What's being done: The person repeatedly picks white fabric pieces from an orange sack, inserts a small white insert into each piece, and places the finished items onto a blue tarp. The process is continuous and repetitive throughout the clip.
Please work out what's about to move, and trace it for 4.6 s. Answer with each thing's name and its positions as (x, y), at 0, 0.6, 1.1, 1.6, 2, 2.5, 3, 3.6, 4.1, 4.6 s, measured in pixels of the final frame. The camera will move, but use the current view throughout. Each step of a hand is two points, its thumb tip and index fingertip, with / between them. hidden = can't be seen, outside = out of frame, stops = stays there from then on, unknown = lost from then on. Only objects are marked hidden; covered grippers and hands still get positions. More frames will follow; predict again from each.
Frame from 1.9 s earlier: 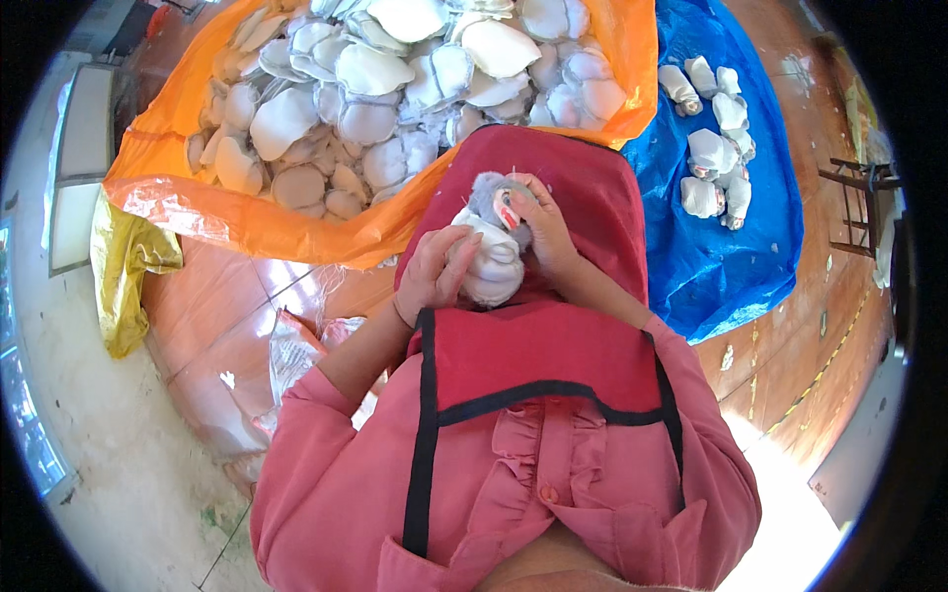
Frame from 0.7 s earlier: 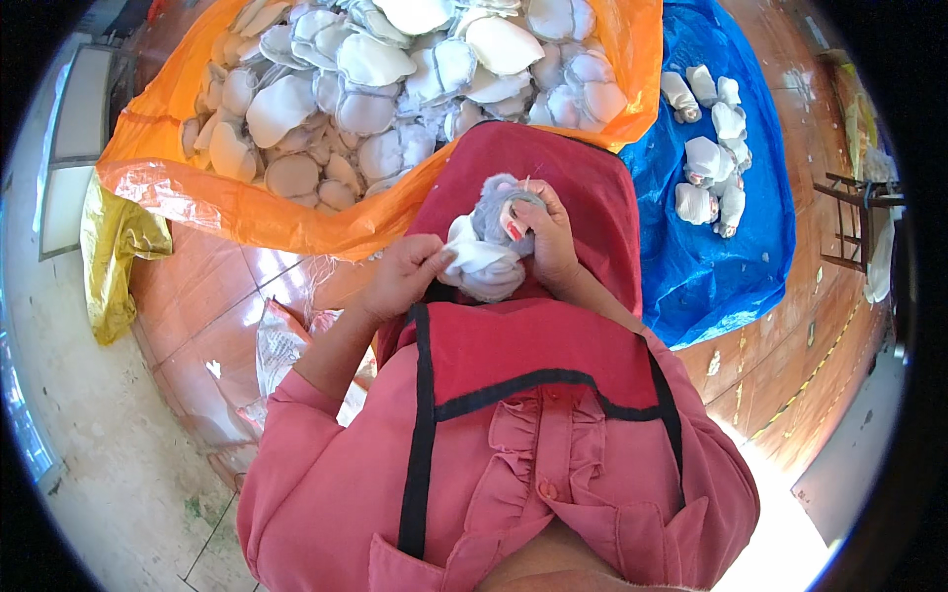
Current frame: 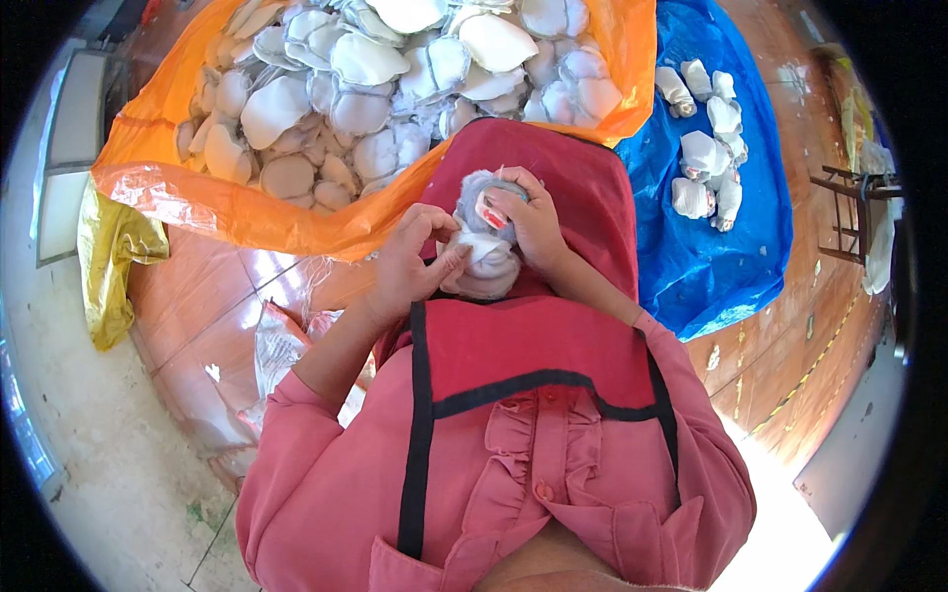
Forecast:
grey plush doll with white fabric body: (486, 240) (477, 232) (478, 234) (476, 231) (460, 221) (448, 218) (448, 219) (464, 236) (483, 235) (491, 226)
left hand: (467, 251)/(453, 237) (468, 258)/(449, 241) (468, 252)/(458, 236) (459, 230)/(459, 218) (440, 209)/(434, 206) (432, 213)/(422, 205) (435, 220)/(421, 207) (450, 230)/(428, 218) (463, 233)/(457, 224) (465, 232)/(480, 214)
right hand: (492, 195)/(489, 184) (473, 199)/(480, 183) (474, 180)/(471, 182) (482, 179)/(468, 163) (477, 221)/(461, 181) (458, 210)/(457, 178) (469, 223)/(455, 178) (481, 210)/(475, 189) (492, 194)/(489, 186) (493, 191)/(490, 185)

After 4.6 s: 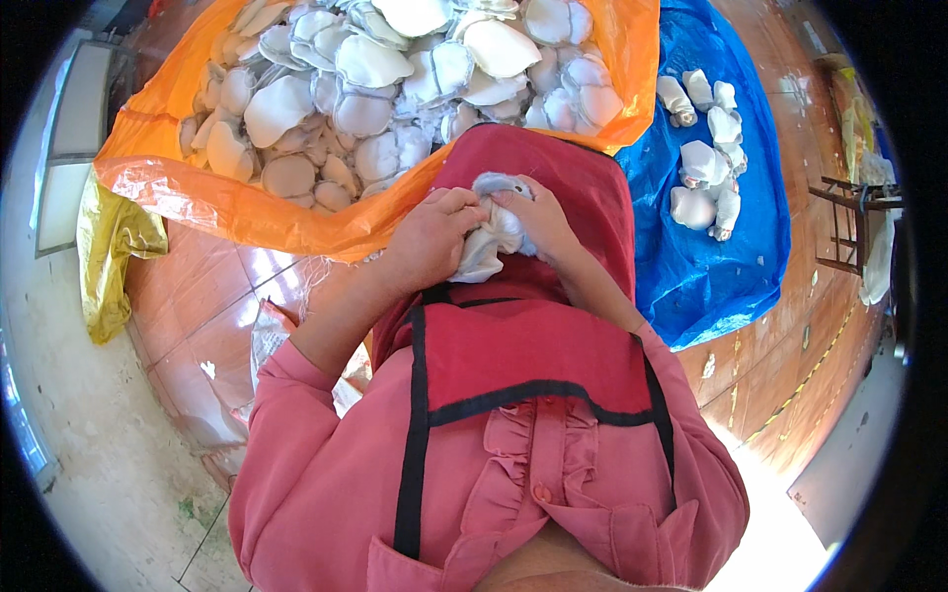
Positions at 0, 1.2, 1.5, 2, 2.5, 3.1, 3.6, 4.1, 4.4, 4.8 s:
grey plush doll with white fabric body: (490, 229) (479, 243) (458, 214) (488, 230) (489, 248) (496, 241) (477, 200) (494, 202) (505, 208) (498, 193)
left hand: (464, 234)/(481, 217) (454, 246)/(452, 236) (453, 216)/(440, 207) (469, 223)/(475, 207) (474, 268)/(470, 245) (476, 249)/(475, 229) (466, 185)/(465, 170) (476, 188)/(486, 190) (491, 222)/(490, 202) (493, 205)/(473, 191)
right hand: (493, 195)/(491, 189) (490, 198)/(474, 199) (519, 196)/(502, 137) (492, 197)/(493, 160) (484, 208)/(485, 185) (486, 197)/(477, 187) (501, 210)/(475, 188) (487, 221)/(491, 171) (500, 217)/(498, 181) (493, 202)/(495, 180)

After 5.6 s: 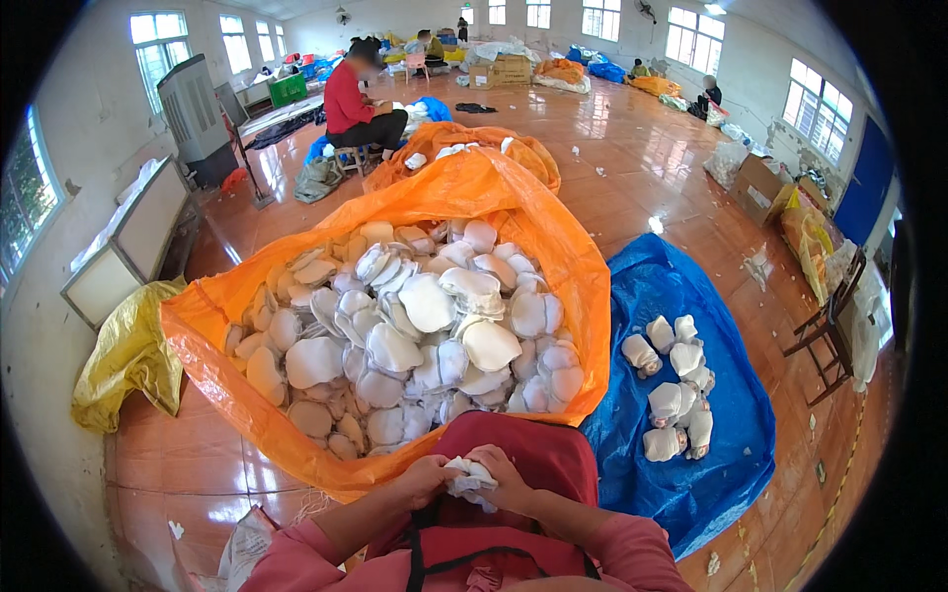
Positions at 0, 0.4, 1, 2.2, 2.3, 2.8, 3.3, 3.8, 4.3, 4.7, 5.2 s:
grey plush doll with white fabric body: (471, 480) (469, 484) (472, 475) (474, 449) (475, 442) (486, 440) (496, 440) (495, 448) (490, 463) stops
left hand: (460, 471)/(462, 469) (452, 472)/(449, 466) (458, 476)/(459, 461) (467, 427)/(463, 414) (467, 418)/(465, 404) (487, 430)/(487, 407) (498, 454)/(510, 423) (495, 453)/(498, 421) (487, 443)/(483, 429) (487, 449)/(481, 440) (495, 463)/(477, 459)
right hand: (468, 488)/(464, 458) (479, 481)/(474, 461) (473, 463)/(472, 450) (489, 433)/(489, 426) (487, 432)/(489, 423) (490, 443)/(496, 436) (499, 451)/(508, 430) (503, 455)/(506, 426) (499, 449)/(500, 430) (488, 452)/(488, 437) (491, 448)/(490, 438)

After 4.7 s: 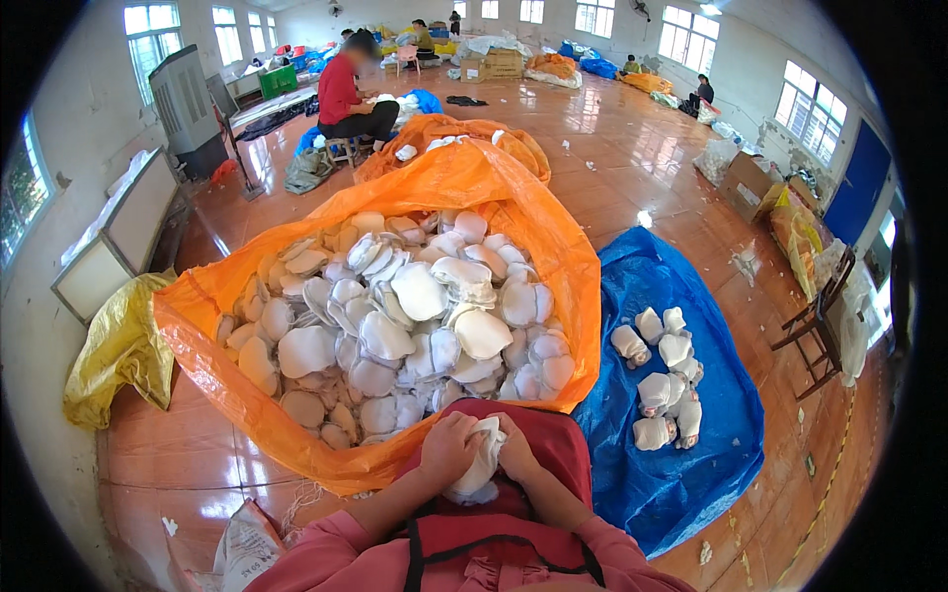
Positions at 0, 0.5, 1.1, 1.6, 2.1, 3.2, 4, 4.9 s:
grey plush doll with white fabric body: (480, 459) (481, 453) (469, 459) (471, 449) (493, 446) (442, 451) (450, 462) (458, 478)
left hand: (482, 434)/(476, 425) (490, 449)/(472, 445) (481, 440)/(462, 451) (503, 458)/(488, 468) (497, 450)/(486, 450) (437, 426)/(451, 426) (456, 448)/(442, 434) (461, 466)/(463, 440)
right hand: (482, 438)/(482, 424) (485, 435)/(483, 425) (478, 440)/(481, 421) (483, 435)/(484, 418) (503, 428)/(496, 421) (467, 471)/(461, 427) (480, 440)/(483, 421) (473, 431)/(464, 417)

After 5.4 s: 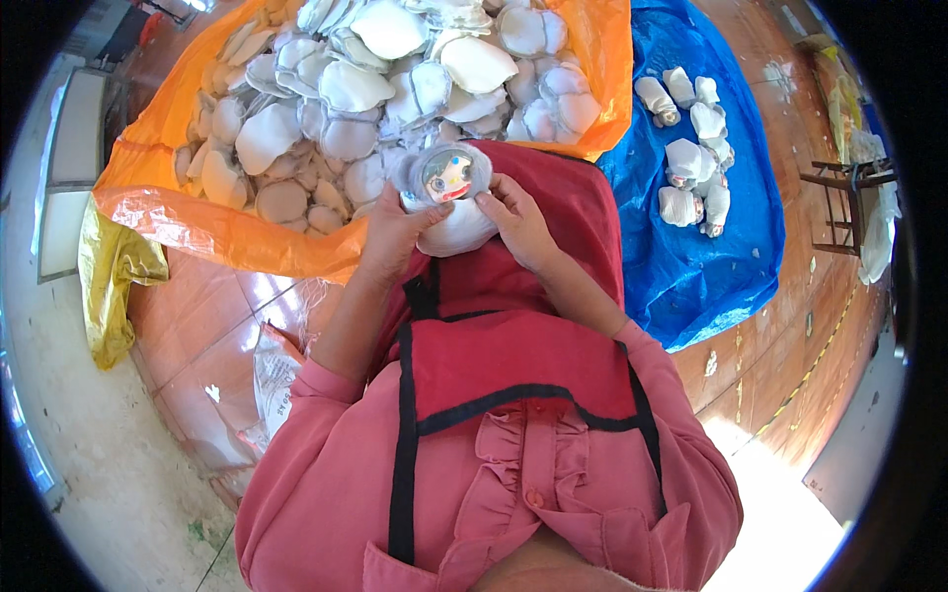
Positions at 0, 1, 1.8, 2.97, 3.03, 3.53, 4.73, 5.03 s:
grey plush doll with white fabric body: (450, 200) (446, 206) (423, 188) (404, 162) (402, 145) (460, 197) (706, 190) (706, 190)
left hand: (450, 206)/(424, 166) (421, 187)/(434, 172) (396, 181)/(417, 169) (404, 149)/(420, 136) (380, 136)/(390, 123) (492, 170)/(487, 149) (361, 180)/(355, 174) (381, 211)/(372, 207)
right hand: (477, 195)/(470, 187) (487, 195)/(477, 177) (480, 207)/(476, 195) (492, 202)/(497, 208) (496, 199)/(497, 202) (519, 217)/(517, 186) (612, 243)/(611, 235) (578, 239)/(575, 230)

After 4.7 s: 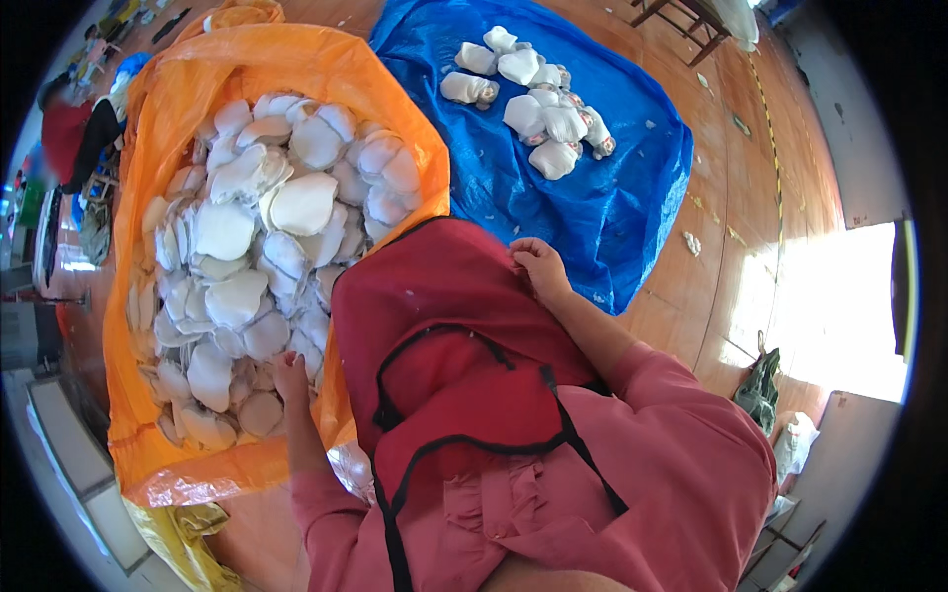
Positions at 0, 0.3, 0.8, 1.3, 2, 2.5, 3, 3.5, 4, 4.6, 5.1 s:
flat white fabric piece with grey edging: hidden hidden hidden (309, 378) (261, 342) (289, 320) (304, 312) (313, 341) (322, 349) (332, 353) (342, 374)
left hand: (302, 356)/(294, 354) (337, 366)/(329, 365) (345, 377)/(326, 383) (306, 391)/(294, 398) (260, 375)/(268, 366) (290, 359)/(285, 343) (277, 354)/(272, 347) (271, 341)/(264, 338) (284, 355)/(275, 352) (293, 375)/(282, 375) (313, 356)/(300, 345)
right hand: (515, 254)/(509, 248) (480, 284)/(471, 279) (473, 268)/(467, 261) (475, 265)/(469, 259) (413, 320)/(405, 317) (321, 326)/(315, 304) (334, 315)/(327, 293) (340, 335)/(331, 312) (346, 348)/(329, 325) (355, 349)/(339, 328) (363, 367)/(339, 353)

